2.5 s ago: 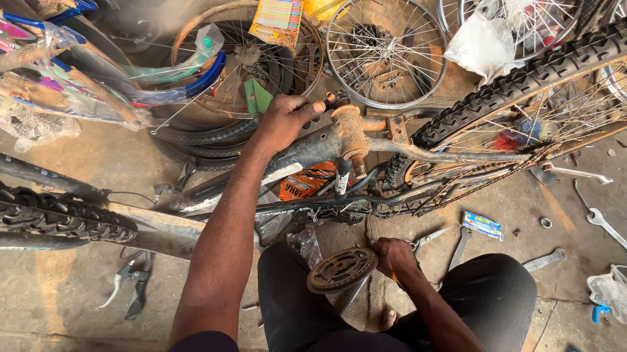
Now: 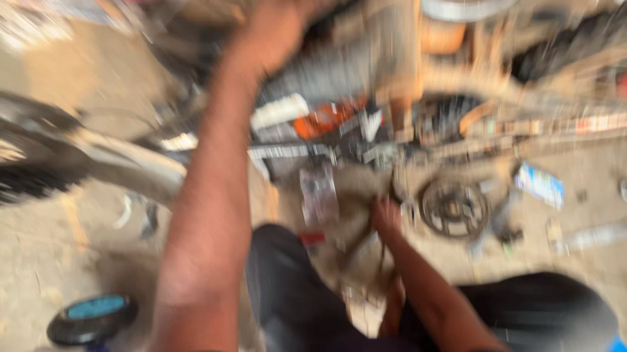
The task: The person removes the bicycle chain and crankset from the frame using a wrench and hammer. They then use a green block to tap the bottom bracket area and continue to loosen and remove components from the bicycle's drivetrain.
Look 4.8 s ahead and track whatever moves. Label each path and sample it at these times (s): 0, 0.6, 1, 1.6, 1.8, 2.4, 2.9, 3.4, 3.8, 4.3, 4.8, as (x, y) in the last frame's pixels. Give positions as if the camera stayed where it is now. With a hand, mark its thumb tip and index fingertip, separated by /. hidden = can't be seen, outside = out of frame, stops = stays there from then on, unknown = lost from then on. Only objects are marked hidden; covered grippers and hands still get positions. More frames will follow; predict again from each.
small silver open-end wrench: hidden hidden outside outside outside hidden hidden (447, 47) hidden hidden hidden
black crank arm with green pedal: hidden (294, 3) outside (294, 11) (296, 12) (296, 24) (293, 15) (311, 16) (292, 7) outside (386, 18)
rusty black bicycle: hidden (353, 65) (356, 62) (370, 71) (368, 72) (374, 86) (367, 67) (356, 72) (357, 71) (361, 59) (358, 88)
right hand: (370, 202)/(375, 181) (354, 225)/(356, 222) (439, 4)/outside outside (425, 12)/outside outside (323, 140)/(306, 118) outside outside/(498, 9) (373, 183)/(369, 175) (327, 131)/(328, 125)

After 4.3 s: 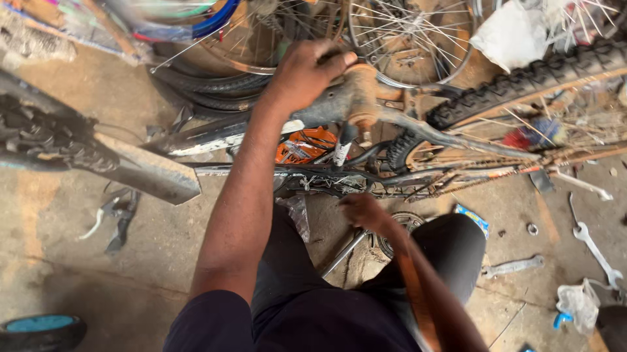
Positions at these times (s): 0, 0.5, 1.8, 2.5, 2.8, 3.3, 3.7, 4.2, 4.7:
small silver open-end wrench: hidden hidden hidden (445, 97) (443, 96) (366, 68) (363, 71) (372, 72) (379, 79)
black crank arm with green pedal: (318, 57) (356, 78) (356, 78) (331, 77) (291, 70) (291, 5) (276, 25) (281, 9) (276, 18)
rusty black bicycle: (338, 103) (337, 118) (337, 118) (327, 114) (322, 114) (333, 108) stops
left hand: (351, 57)/(341, 54) (288, 185)/(287, 177) (313, 198)/(309, 188) (345, 79)/(341, 91) (301, 93)/(300, 70) (299, 18)/outside (287, 13)/(298, 34) outside/(314, 38) outside/(302, 40)
right hand: (339, 211)/(336, 204) (302, 165)/(303, 160) (311, 208)/(309, 209) (446, 106)/(434, 89) (440, 107)/(430, 88) (379, 80)/(374, 66) (369, 92)/(373, 80) (373, 78)/(387, 89) (383, 66)/(391, 80)

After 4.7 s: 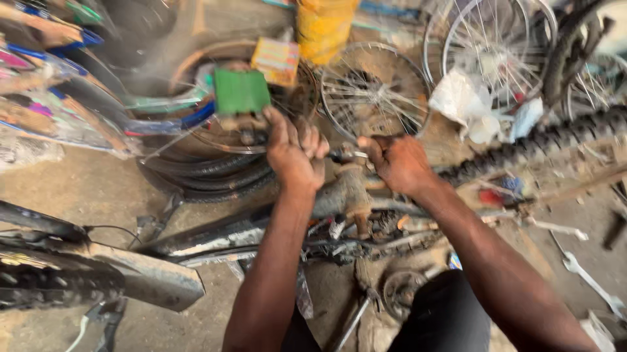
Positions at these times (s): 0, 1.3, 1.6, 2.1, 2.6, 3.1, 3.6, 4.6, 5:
small silver open-end wrench: (361, 154) hidden hidden (377, 139) (370, 151) (355, 139) (354, 140) (353, 140) hidden
black crank arm with green pedal: (269, 129) (270, 122) (272, 117) (269, 126) (264, 137) stops
right hand: (363, 144)/(371, 154) (342, 150)/(349, 155) (417, 88)/(402, 97) (437, 101)/(423, 104) (384, 130)/(378, 136) (349, 104)/(353, 119) (330, 138)/(327, 145) (335, 150)/(352, 137) (342, 152)/(338, 144)

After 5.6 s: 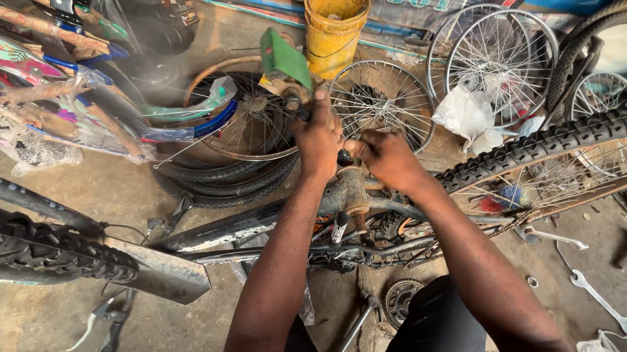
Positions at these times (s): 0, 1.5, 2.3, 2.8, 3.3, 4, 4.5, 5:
claw hammer with metal handle: (357, 326) (357, 326) (357, 326) (357, 326) (360, 327) (438, 195) (455, 147) hidden
black crank arm with green pedal: (297, 98) (278, 129) hidden hidden hidden (280, 145) stops
left hand: (319, 91)/(320, 124) (291, 110)/(304, 140) unknown
right hand: (354, 154)/(359, 149) (356, 161)/(353, 152) (351, 310)/(356, 308) (369, 305)/(371, 306) (348, 329)/(347, 335) (436, 227)/(443, 173) (452, 197)/(457, 141) unknown

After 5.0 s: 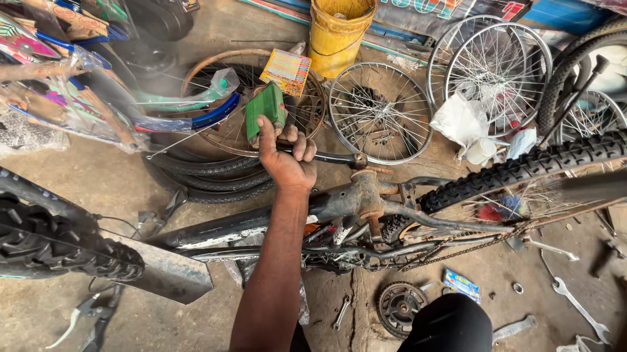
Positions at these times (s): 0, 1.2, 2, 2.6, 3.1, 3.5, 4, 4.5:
claw hammer with metal handle: hidden (431, 166) (433, 170) (431, 171) (447, 201) (430, 191) (418, 179) (420, 214)
black crank arm with green pedal: (286, 142) (345, 157) (335, 169) (326, 158) (288, 128) (290, 130) (284, 123) (291, 132)
rusty black bicycle: (343, 201) (333, 195) (320, 198) (320, 198) (336, 198) (323, 202) (315, 203) (320, 205)
left hand: (257, 123)/(279, 131) (360, 158)/(356, 160) (360, 148)/(360, 161) (327, 155)/(328, 160) (307, 124)/(310, 115) (310, 128)/(310, 124) (316, 125)/(315, 122) (315, 125)/(314, 124)

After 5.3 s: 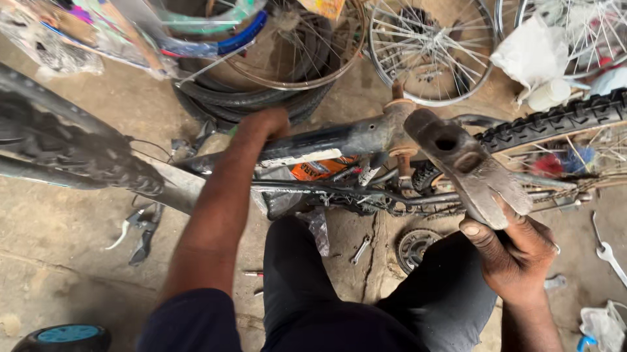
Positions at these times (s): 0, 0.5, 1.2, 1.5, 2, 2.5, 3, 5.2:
claw hammer with metal handle: (470, 181) (436, 195) (494, 202) (509, 229) (462, 210) (370, 242) (351, 230) hidden
black crank arm with green pedal: (238, 131) (279, 173) (303, 174) (303, 174) (303, 174) (303, 174) (303, 174) hidden
rusty black bicycle: (370, 134) (370, 134) (370, 134) (361, 134) (351, 131) (348, 135) (334, 128) (521, 116)
left hand: (282, 133)/(284, 129) (296, 136)/(296, 131) (347, 106)/(349, 97) (381, 78)/(385, 82) (389, 78)/(380, 91) (381, 78)/(384, 87) (343, 65)/(341, 73) unknown
right hand: (464, 224)/(488, 192) (444, 236)/(462, 205) (473, 230)/(467, 211) (479, 244)/(480, 227) (457, 240)/(448, 231) (385, 255)/(378, 237) (373, 223)/(363, 213) (528, 252)/(549, 260)

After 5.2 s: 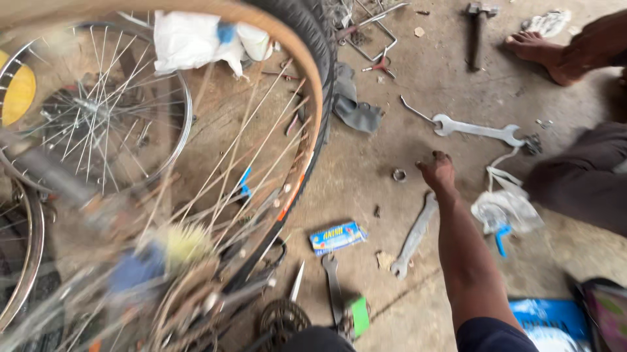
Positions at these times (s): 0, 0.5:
right hand: (414, 159)/(435, 145) (411, 159)/(427, 122)

